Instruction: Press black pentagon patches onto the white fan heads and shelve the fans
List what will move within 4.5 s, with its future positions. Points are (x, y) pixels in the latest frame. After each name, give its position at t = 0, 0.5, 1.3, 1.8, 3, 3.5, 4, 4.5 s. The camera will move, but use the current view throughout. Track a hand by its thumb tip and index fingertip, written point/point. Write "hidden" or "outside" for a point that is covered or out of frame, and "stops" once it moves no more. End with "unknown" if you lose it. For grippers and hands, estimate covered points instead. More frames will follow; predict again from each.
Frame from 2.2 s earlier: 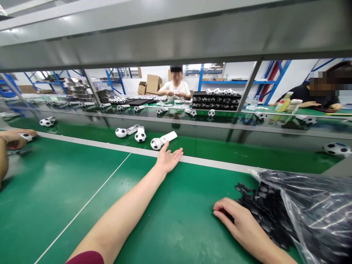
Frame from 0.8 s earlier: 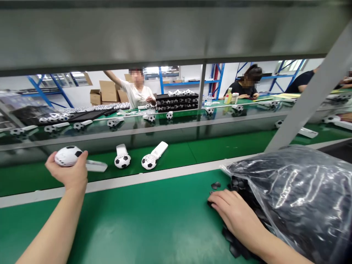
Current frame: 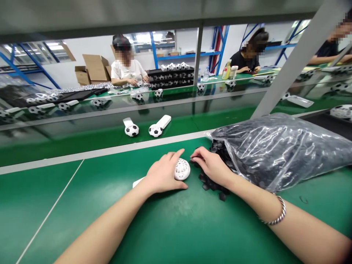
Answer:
white soccer-ball handheld fan: (179, 170) (176, 165) (175, 164) (177, 166) (175, 164) stops
black pentagon patch: (192, 158) (185, 164) (179, 170) (180, 173) (170, 168) stops
black pentagon patch: hidden hidden hidden hidden (186, 164) (182, 171) stops
left hand: (187, 187)/(184, 150) (182, 174)/(178, 152) (184, 175)/(180, 154) (181, 177)/(179, 156) (176, 177)/(182, 153) (183, 178)/(182, 154) (183, 174)/(181, 154) (184, 177)/(181, 155)
right hand: (195, 158)/(193, 157) (188, 165)/(187, 165) (184, 171)/(184, 167) (189, 157)/(188, 149) (188, 164)/(185, 164) (185, 170)/(184, 172) (184, 170)/(182, 158) (188, 158)/(190, 147)

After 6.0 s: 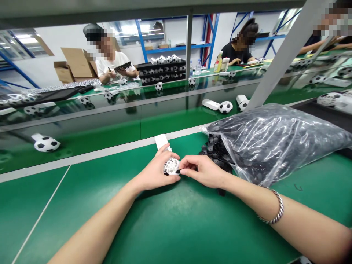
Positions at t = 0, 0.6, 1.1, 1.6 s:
left hand: (178, 178)/(181, 163) (178, 173)/(181, 159) (183, 178)/(182, 160) (181, 179)/(173, 154)
right hand: (183, 171)/(181, 172) (180, 165)/(182, 165) (195, 157)/(193, 158) unknown

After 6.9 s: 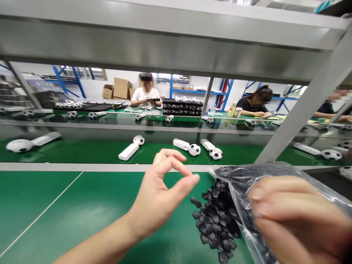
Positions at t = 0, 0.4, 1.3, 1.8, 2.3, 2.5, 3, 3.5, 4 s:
left hand: (192, 177)/(188, 180) (210, 197)/(196, 198) (206, 215)/(201, 196) (202, 201)/(202, 184) (194, 194)/(202, 181) (195, 196)/(205, 184) (196, 198)/(206, 179) (201, 200)/(202, 175) (204, 212)/(204, 176)

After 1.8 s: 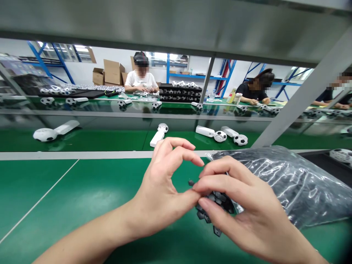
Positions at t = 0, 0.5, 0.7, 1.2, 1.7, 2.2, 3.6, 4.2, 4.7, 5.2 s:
white soccer-ball handheld fan: (53, 133) (53, 133) (53, 133) (53, 133) (53, 133) (53, 133) (124, 131) (155, 187) (178, 190) (172, 188)
left hand: (200, 182)/(201, 166) (193, 176)/(201, 163) (193, 178)/(205, 166) (194, 180)/(206, 160) (199, 181)/(202, 156) (202, 192)/(204, 158) (126, 136)/(122, 130) (149, 202)/(161, 177) (182, 202)/(177, 177) (178, 199)/(174, 172)
right hand: (208, 198)/(199, 193) (208, 195)/(203, 197) (210, 200)/(205, 204) (211, 205)/(210, 216) (209, 203)/(203, 207) (214, 207)/(201, 209) (206, 191)/(195, 191) (199, 188)/(196, 186) (190, 183)/(188, 182) (192, 177)/(187, 174)

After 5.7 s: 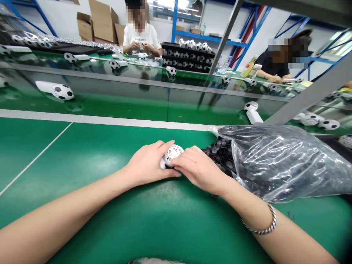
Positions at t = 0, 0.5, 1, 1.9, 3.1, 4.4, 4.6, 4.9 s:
black pentagon patch: (172, 166) (174, 164) (172, 164) (162, 159) stops
left hand: (180, 172)/(175, 142) (178, 167)/(176, 144) (179, 166)/(176, 147) (156, 154)/(177, 144) (180, 172)/(177, 145) (179, 169)/(179, 147) stops
right hand: (176, 167)/(171, 166) (177, 164)/(175, 144) (175, 163)/(174, 146) (195, 168)/(196, 165) (177, 163)/(176, 163) (176, 159)/(173, 147) stops

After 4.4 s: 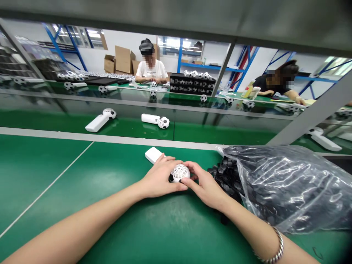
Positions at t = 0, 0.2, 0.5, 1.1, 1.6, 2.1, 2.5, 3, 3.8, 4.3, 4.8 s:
black pentagon patch: (181, 180) (182, 180) (181, 179) (181, 181) (173, 182) (172, 181) hidden hidden hidden hidden hidden
black pentagon patch: hidden hidden hidden hidden hidden (184, 183) (183, 182) (182, 180) (175, 181) (172, 180) (171, 180)
left hand: (188, 188)/(186, 166) (188, 188)/(186, 165) (188, 186)/(186, 166) (186, 191)/(186, 166) (182, 189)/(189, 170) (184, 189)/(192, 174) (184, 186)/(190, 170) (185, 186)/(191, 165) (182, 188)/(188, 169) (178, 186)/(188, 171) (177, 186)/(188, 171)
right hand: (184, 179)/(182, 166) (185, 178)/(182, 166) (185, 178)/(182, 166) (205, 180)/(207, 174) (214, 181)/(208, 181) (189, 183)/(185, 181) (186, 182)/(186, 177) (185, 181)/(190, 176) (198, 177)/(194, 177) (191, 178)/(188, 178) (191, 180)/(189, 180)

